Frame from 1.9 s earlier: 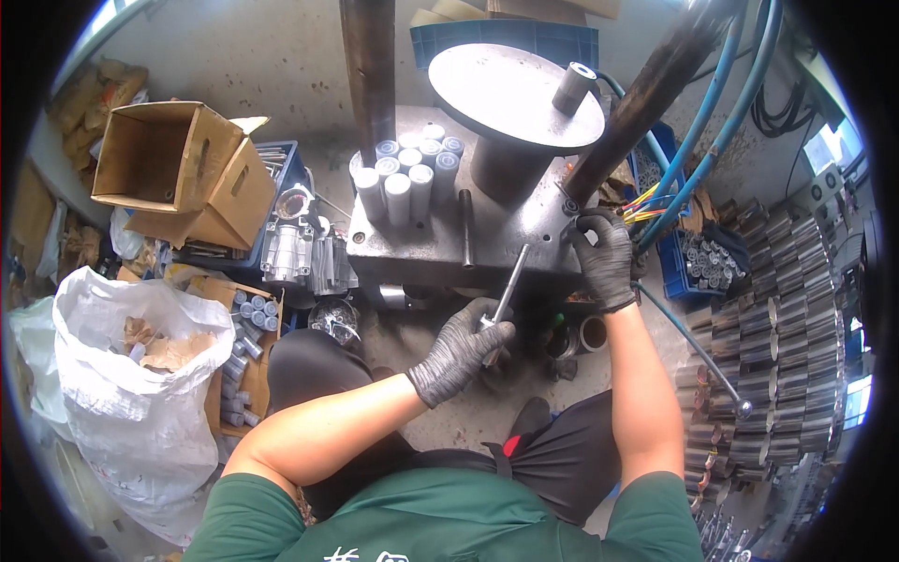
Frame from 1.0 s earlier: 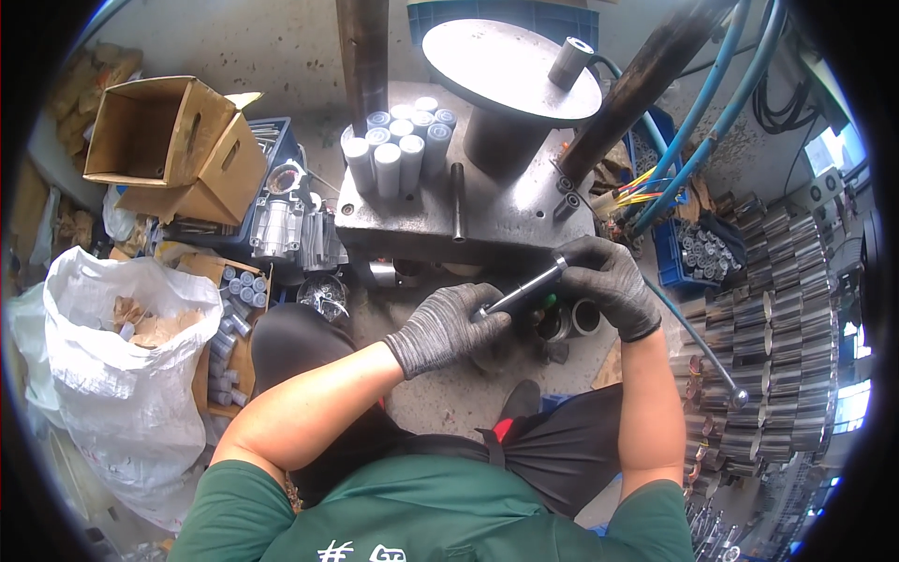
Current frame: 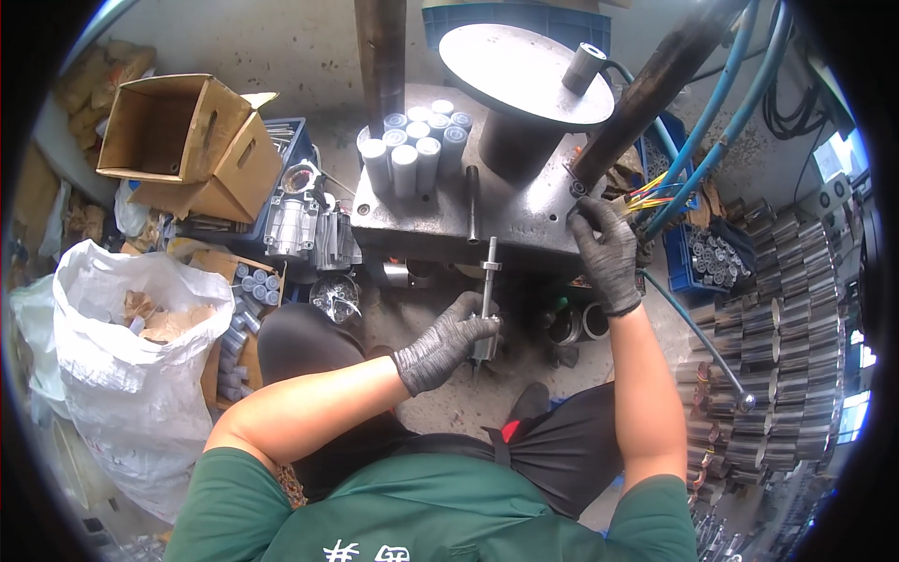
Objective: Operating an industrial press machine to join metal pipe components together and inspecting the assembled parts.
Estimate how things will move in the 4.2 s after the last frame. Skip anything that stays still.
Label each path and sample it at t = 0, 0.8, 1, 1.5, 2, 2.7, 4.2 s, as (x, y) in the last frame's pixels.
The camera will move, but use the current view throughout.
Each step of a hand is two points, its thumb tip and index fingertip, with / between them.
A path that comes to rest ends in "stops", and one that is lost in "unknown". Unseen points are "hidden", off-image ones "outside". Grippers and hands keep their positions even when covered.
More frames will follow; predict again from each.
steel rotor shaft: (486, 316) (478, 301) (483, 304) (499, 274) (500, 269) (583, 1) (597, 2)
long steel sleeve tube: (473, 202) (474, 201) (479, 198) (360, 195) (354, 199) outside outside
blue press lever with ball knob: (695, 329) (695, 329) (695, 329) (695, 329) (695, 329) (695, 329) (676, 330)
small ball bearing: (490, 266) (476, 242) (479, 244) (434, 239) (423, 233) outside outside
small ball bearing: hidden (598, 205) (607, 226) (547, 291) (532, 288) (608, 45) hidden
left hand: (498, 320)/(495, 311) (485, 289)/(485, 284) (495, 301)/(490, 288) (519, 298)/(497, 240) (517, 287)/(482, 225) (616, 13)/outside (622, 19)/(600, 6)
right hand: (575, 218)/(579, 200) (596, 213)/(601, 205) (603, 232)/(611, 212) (556, 307)/(548, 281) (541, 294)/(528, 275) (550, 313)/(540, 291) (676, 415)/(680, 402)

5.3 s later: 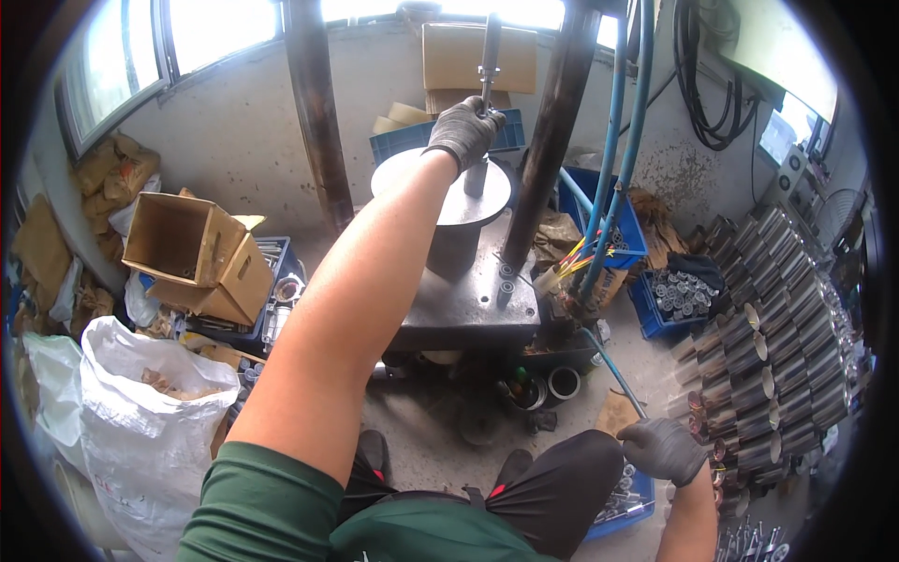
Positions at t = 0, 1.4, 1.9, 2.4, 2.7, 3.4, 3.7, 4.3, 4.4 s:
long steel sleeve tube: (492, 42) (490, 53) (490, 61) (488, 65) (489, 65) (490, 66) (491, 67) (487, 54) (486, 47)
blue press lever with ball knob: (620, 375) (617, 368) (619, 371) (618, 371) (618, 372) (617, 373) (640, 339) (636, 290) (636, 290)
right hand: (631, 442)/(626, 433) (642, 426)/(635, 414) (636, 432)/(630, 422) (638, 435)/(631, 424) (639, 434)/(633, 423) (639, 434)/(630, 423) (690, 309)/(688, 296) (668, 201)/(669, 200) (668, 202)/(669, 201)

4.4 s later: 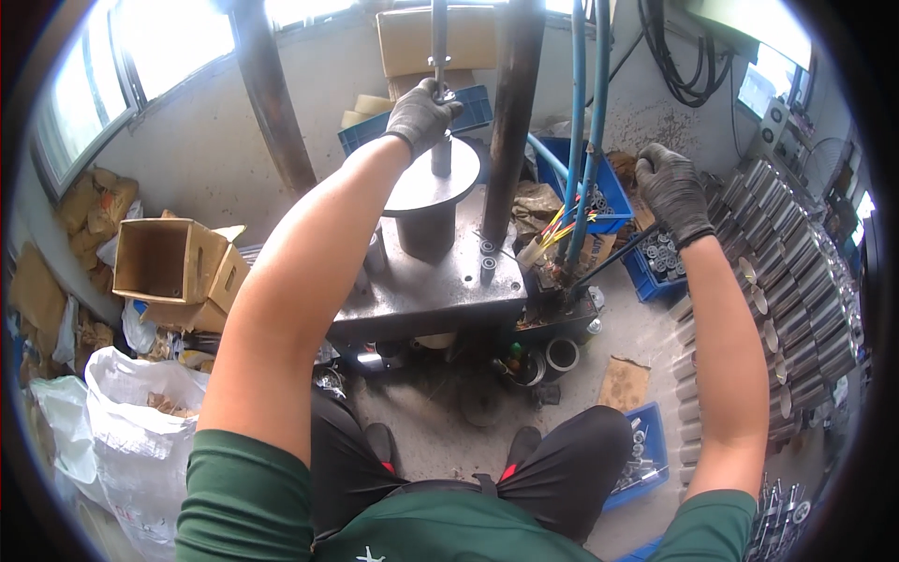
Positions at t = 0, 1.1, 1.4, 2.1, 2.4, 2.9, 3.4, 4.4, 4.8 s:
steel rotor shaft: (441, 96) (432, 354) (435, 343) (476, 404) (587, 424) hidden hidden hidden hidden
steel rotor shaft: hidden hidden hidden hidden hidden hidden hidden (602, 462) (650, 460)
long steel sleeve tube: (440, 27) (406, 285) (405, 272) (401, 278) stops
blue press lever with ball knob: (622, 253) (621, 321) (624, 326) stops
small ball bearing: (440, 60) (413, 310) (415, 300) (487, 369) (612, 377) hidden hidden hidden hidden
small ball bearing: (444, 150) (440, 374) (443, 360) (469, 427) (565, 457) hidden hidden hidden hidden
left hand: (461, 107)/(442, 90) (432, 329)/(440, 344) (437, 320)/(440, 331) (435, 360)/(443, 358) (442, 395)/(444, 386) (425, 403)/(428, 393) (414, 407)/(420, 399) (424, 420)/(425, 403) (440, 424)/(442, 406)
right hand: (643, 159)/(644, 158) (664, 318)/(665, 300) (652, 366)/(663, 340) (472, 390)/(469, 398) (594, 421)/(576, 413) (630, 545)/(629, 548) outside (616, 457)/(611, 457) (654, 460)/(657, 458)

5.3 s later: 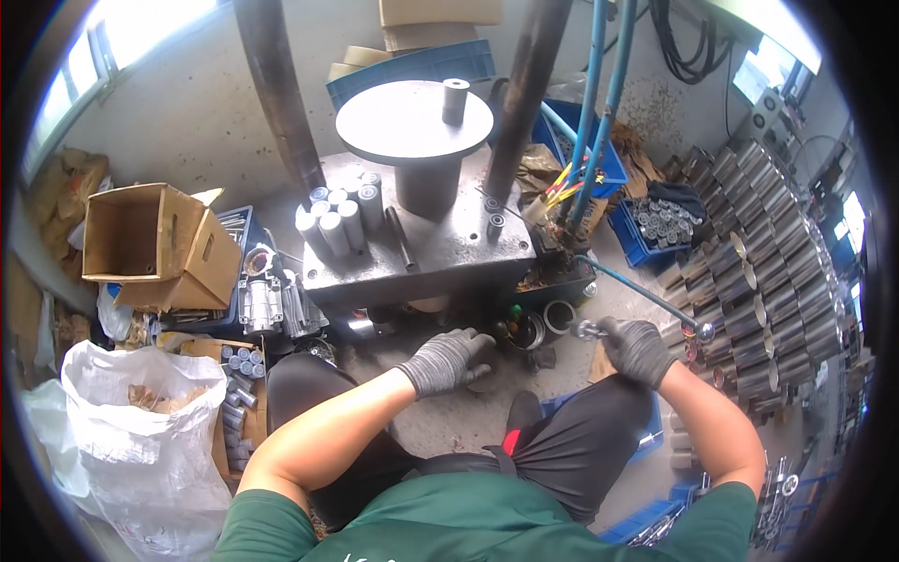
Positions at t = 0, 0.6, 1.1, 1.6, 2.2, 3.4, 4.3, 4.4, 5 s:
steel rotor shaft: (596, 330) (452, 307) (450, 313) (449, 317) (452, 331) (442, 334) (435, 319) stops
long steel sleeve tube: (402, 239) (402, 239) (402, 239) (402, 239) (402, 239) (402, 239) (399, 234) (398, 235) (427, 218)
small ball bearing: hidden (502, 223) (491, 237) (505, 269) (490, 302) (426, 285) (416, 273) (415, 273) (436, 286)
small ball bearing: hidden hidden hidden hidden hidden hidden (510, 218) (506, 221) (506, 261)
left hand: (486, 371)/(488, 338) (467, 319)/(461, 303) (462, 320)/(457, 303) (452, 335)/(448, 304) (455, 346)/(453, 319) (448, 339)/(443, 320) (437, 315)/(436, 302) (441, 314)/(440, 300) (460, 338)/(447, 304)
right hand: (610, 337)/(606, 329) (501, 233)/(502, 218) (497, 237)/(496, 239) (510, 274)/(505, 268) (493, 308)/(486, 287) (503, 235)/(510, 230) (496, 228)/(504, 213) (492, 231)/(500, 215) (505, 270)/(502, 253)

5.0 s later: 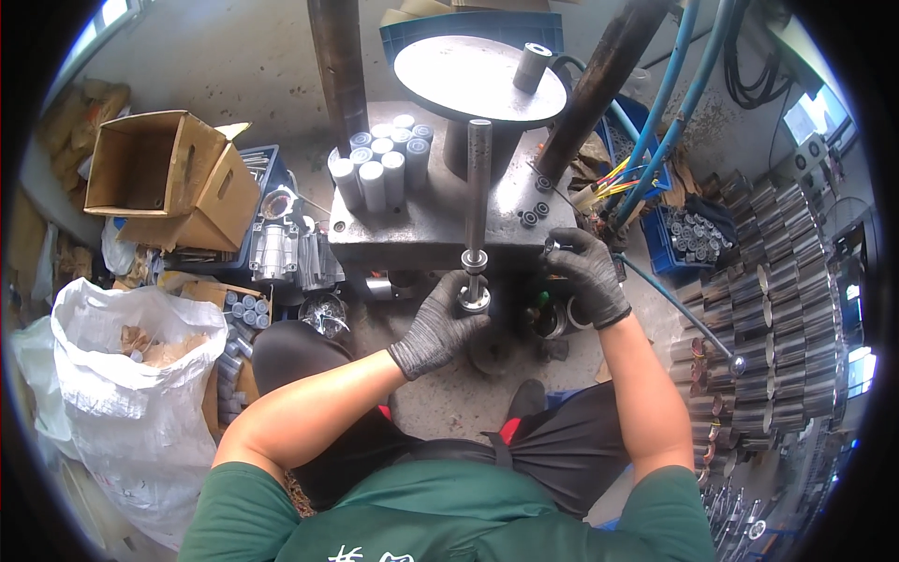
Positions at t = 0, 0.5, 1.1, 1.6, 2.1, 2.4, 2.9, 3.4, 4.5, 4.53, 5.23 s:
steel rotor shaft: (475, 295) (461, 255) (453, 246) (459, 242) (497, 3) outside (529, 4) (536, 6) stops
long steel sleeve tube: (478, 185) (336, 173) (348, 142) (359, 120) outside outside outside outside stops
blue press lever with ball knob: (683, 308) (683, 308) (683, 308) (669, 292) (663, 291) (661, 288) (663, 290) (662, 302) (656, 314) stops
small ball bearing: (475, 260) (398, 216) (399, 193) (416, 184) outside outside outside outside stops
small ball bearing: (552, 247) (502, 283) (484, 288) (485, 285) (532, 40) (522, 28) (525, 47) (527, 51) hidden hidden hidden
left hand: (492, 321)/(483, 281) (481, 271)/(448, 228) (466, 259)/(431, 197) (473, 246)/(437, 192) outside (534, 0)/outside outside/(535, 1) (557, 16)/outside stops
right hand: (550, 257)/(548, 238) (509, 300)/(507, 268) (491, 279)/(476, 251) (684, 332)/(687, 328) (688, 341)/(688, 322) (689, 342)/(685, 328) (692, 345)/(690, 326) (684, 366)/(683, 356) (670, 390)/(666, 378) (674, 387)/(669, 373) (668, 392)/(666, 386)

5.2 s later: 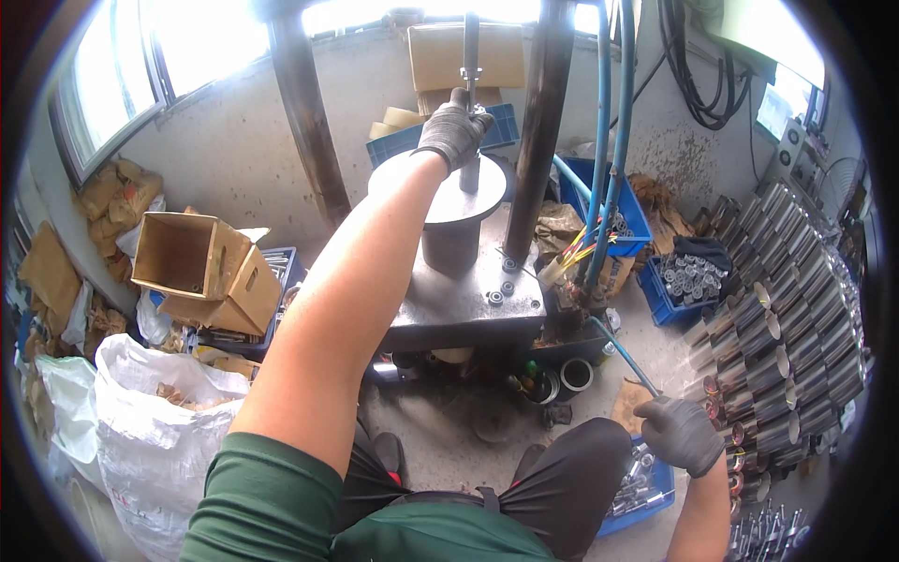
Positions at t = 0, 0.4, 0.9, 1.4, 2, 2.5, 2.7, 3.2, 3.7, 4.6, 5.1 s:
steel rotor shaft: (473, 114) (473, 116) (471, 116) (472, 115) (469, 114) (469, 111) (468, 112) (470, 113) (469, 112) (466, 114) (456, 233)
long steel sleeve tube: (471, 41) (471, 42) (469, 51) (468, 56) (468, 61) (467, 64) (467, 62) (467, 63) (468, 65) (465, 44) (372, 166)
blue press lever with ball knob: (627, 358) (627, 355) (626, 358) (626, 357) (629, 359) (628, 360) (630, 357) (629, 361) (627, 355) (635, 281) (639, 290)
small ball bearing: (470, 74) (470, 75) (470, 74) (469, 75) (468, 73) (467, 74) (467, 74) (467, 74) (468, 75) (464, 75) (435, 214)
right hand: (641, 429)/(642, 425) (653, 417)/(648, 407) (650, 422)/(644, 413) (652, 420)/(646, 408) (648, 427)/(642, 418) (646, 427)/(642, 418) (649, 418)/(644, 409) (647, 432)/(643, 425) (656, 411)/(651, 400) (662, 202)/(665, 200) (674, 221)/(674, 210)

